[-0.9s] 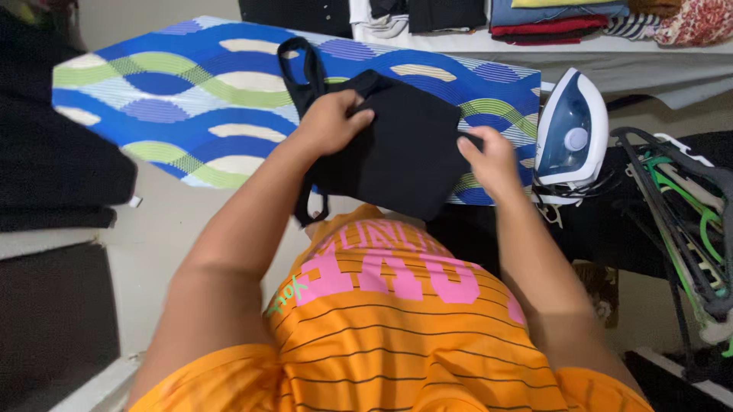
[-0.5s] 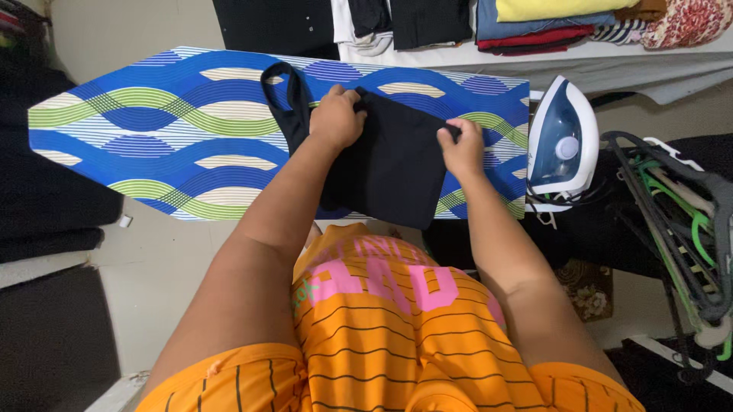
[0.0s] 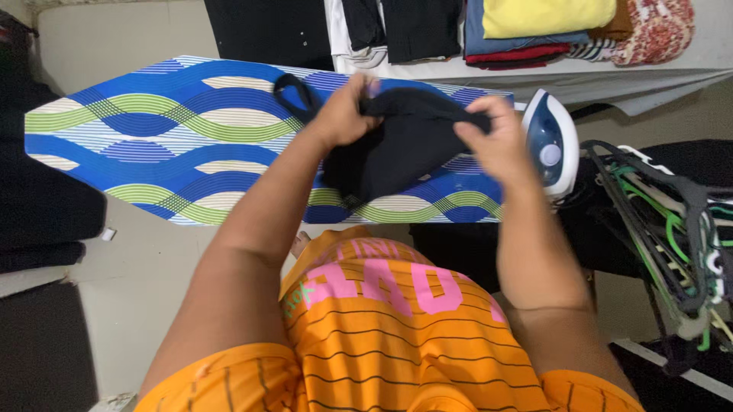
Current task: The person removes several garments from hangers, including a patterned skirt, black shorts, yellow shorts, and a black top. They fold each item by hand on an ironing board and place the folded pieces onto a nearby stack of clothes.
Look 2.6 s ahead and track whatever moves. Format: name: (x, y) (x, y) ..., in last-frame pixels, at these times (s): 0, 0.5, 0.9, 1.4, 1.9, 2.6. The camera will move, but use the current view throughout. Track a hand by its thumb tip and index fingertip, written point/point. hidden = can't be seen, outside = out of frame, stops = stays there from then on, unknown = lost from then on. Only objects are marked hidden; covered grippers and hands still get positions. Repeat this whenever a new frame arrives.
black tank top: (399, 140) (467, 127) (378, 98) (360, 169) (357, 172) (356, 177)
left hand: (378, 120)/(374, 98) (374, 107)/(369, 97) (300, 95)/(296, 74) (322, 226)/(336, 208) (219, 172)/(225, 158) (329, 212)/(324, 203)
right hand: (460, 130)/(473, 113) (571, 80)/(573, 66) (490, 90)/(483, 77) (431, 211)/(417, 203) (412, 237)/(405, 203) (423, 206)/(424, 198)

